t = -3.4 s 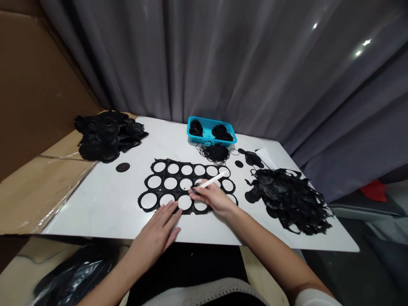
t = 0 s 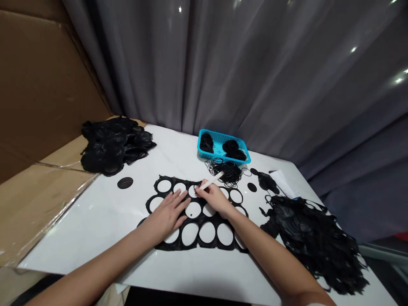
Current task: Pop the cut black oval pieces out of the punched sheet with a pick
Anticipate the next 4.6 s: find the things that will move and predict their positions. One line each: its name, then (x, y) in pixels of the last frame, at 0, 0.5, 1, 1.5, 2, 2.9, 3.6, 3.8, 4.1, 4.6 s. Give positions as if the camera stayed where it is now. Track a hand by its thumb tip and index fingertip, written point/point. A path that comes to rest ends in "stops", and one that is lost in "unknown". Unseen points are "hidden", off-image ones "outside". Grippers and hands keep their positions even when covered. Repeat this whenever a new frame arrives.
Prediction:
white pen-shaped pick: (211, 180) (206, 186) (202, 179) (207, 166) (190, 183) (209, 157) (171, 182) (170, 183) (172, 182) (180, 160)
bunch of thin black rubber rings: (197, 188) (194, 188) (193, 181) (191, 175) (179, 185) (191, 168) (159, 186) (158, 186) (159, 186) (181, 157)
left hand: (186, 213)/(192, 199) (186, 214)/(193, 200) (185, 214)/(192, 200) (176, 211)/(177, 196) (173, 215)/(175, 198) (169, 213)/(170, 197) (159, 212)/(159, 196) stops
right hand: (196, 187)/(202, 191) (194, 192)/(199, 195) (207, 183)/(206, 188) (189, 171)/(196, 174) (177, 191)/(181, 193) (192, 162)/(196, 164) (160, 190)/(163, 193) (159, 191)/(163, 194) (160, 190)/(164, 193) (181, 161)/(180, 165)

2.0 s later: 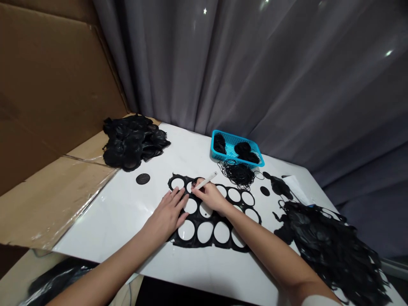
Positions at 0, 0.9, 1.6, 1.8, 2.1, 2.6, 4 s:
white pen-shaped pick: (205, 182) (224, 158) (187, 179) (186, 180) (188, 180) (196, 159) (182, 199)
bunch of thin black rubber rings: (194, 183) (206, 167) (175, 182) (175, 183) (175, 183) (197, 156) (171, 201)
left hand: (187, 212)/(189, 196) (184, 210)/(185, 194) (175, 208)/(174, 193) (175, 208)/(175, 193) (174, 208)/(174, 193) (173, 207)/(174, 194) (169, 231)/(172, 214)
right hand: (192, 189)/(196, 191) (207, 161)/(211, 164) (176, 187)/(179, 190) (175, 188)/(179, 191) (176, 187)/(179, 190) (197, 160)/(195, 164) (169, 209)/(175, 214)

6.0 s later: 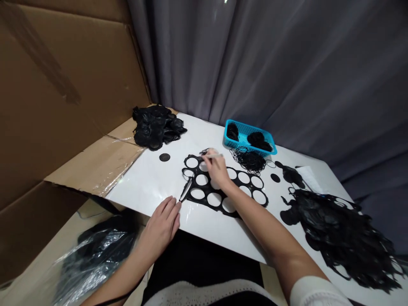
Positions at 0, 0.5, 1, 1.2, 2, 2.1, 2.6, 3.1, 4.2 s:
white pen-shaped pick: (208, 156) (212, 188) (212, 191) (211, 199) (284, 163) (287, 161) (262, 141) (272, 202) (213, 175)
bunch of thin black rubber rings: (204, 154) (199, 189) (199, 192) (198, 193) (259, 170) (261, 168) (247, 151) hidden hidden
left hand: (179, 214)/(183, 205) (194, 220)/(198, 205) (193, 220)/(198, 206) (193, 219)/(198, 206) (191, 213)/(196, 203) (191, 211)/(196, 202) (191, 212)/(198, 203) (196, 194)/(199, 191) (196, 198)/(200, 186)
right hand: (203, 159)/(205, 164) (200, 194)/(206, 198) (199, 199)/(204, 203) (199, 202)/(203, 208) (262, 164)/(267, 169) (262, 161)/(269, 166) (247, 148)/(252, 148) (256, 193)/(258, 200) (203, 181)/(204, 182)

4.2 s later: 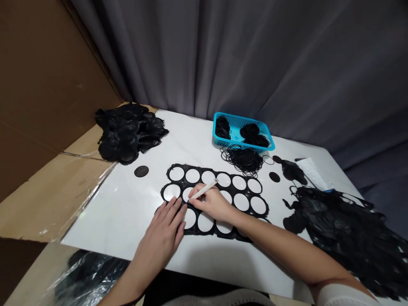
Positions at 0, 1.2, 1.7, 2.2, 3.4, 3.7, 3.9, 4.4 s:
white pen-shaped pick: (202, 191) (280, 149) (275, 182) (265, 191) (287, 182) (292, 170) (285, 170) (283, 171)
black punched rubber sheet: (210, 201) (211, 198) (209, 197) (209, 196) (208, 196) (208, 194) (206, 194) (204, 194)
left hand: (184, 222)/(188, 206) (179, 214)/(182, 202) (248, 209)/(253, 195) (249, 207)/(256, 194) (237, 190)/(240, 182) (234, 192)/(236, 181) (247, 178)/(248, 175) (250, 171)/(250, 174)
right hand: (191, 200)/(192, 202) (265, 150)/(264, 154) (260, 183)/(257, 184) (257, 187)/(254, 188) (277, 184)/(278, 186) (274, 172)/(275, 176) (269, 168)/(268, 170) (269, 167)/(268, 172)

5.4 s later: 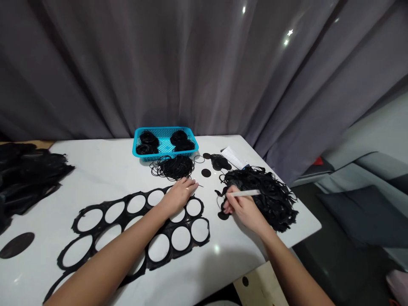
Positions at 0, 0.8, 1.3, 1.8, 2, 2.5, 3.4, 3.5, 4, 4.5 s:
white pen-shaped pick: (244, 193) (206, 160) (233, 214) (223, 239) (224, 235) (211, 209) (189, 190) (187, 193) (188, 192) (201, 169)
left hand: (191, 190)/(200, 187) (159, 223)/(165, 206) (192, 254)/(200, 235) (191, 265)/(201, 246) (193, 267)/(200, 245) (193, 245)/(193, 221) (176, 227)/(173, 207) stops
right hand: (226, 193)/(227, 200) (194, 164)/(193, 169) (213, 216)/(217, 218) (206, 242)/(207, 247) (206, 235)/(208, 241) (197, 215)/(200, 218) (178, 197)/(180, 199) (174, 200)/(177, 203) (175, 200)/(177, 203) (199, 174)/(197, 176)

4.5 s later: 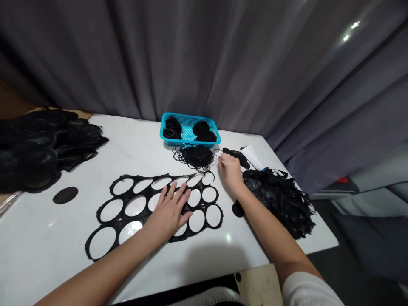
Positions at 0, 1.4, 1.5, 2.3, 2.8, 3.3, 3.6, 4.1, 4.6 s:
white pen-shaped pick: (221, 160) (215, 188) (232, 173) (232, 209) (221, 221) (220, 229) (214, 231) (225, 187) (203, 227)
black punched rubber sheet: (160, 209) (163, 210) (162, 210) (164, 210) (164, 212) (164, 211) (164, 212) (163, 217) (163, 217)
small bunch of thin black rubber rings: hidden hidden hidden (207, 213) (200, 227) (198, 226) (200, 222) (203, 196) (183, 234)
left hand: (190, 210)/(192, 192) (188, 231)/(193, 210) (188, 232)/(193, 210) (198, 264)/(202, 243) (196, 271)/(200, 246) (196, 272)/(203, 250) (195, 273)/(203, 251) (183, 274)/(196, 251) (173, 270)/(180, 248)
right hand: (219, 164)/(216, 166) (212, 187)/(209, 190) (225, 173)/(223, 177) (208, 213)/(214, 217) (206, 225)/(210, 226) (202, 234)/(201, 236) (211, 224)/(206, 225) (206, 194)/(213, 194) (183, 240)/(188, 239)

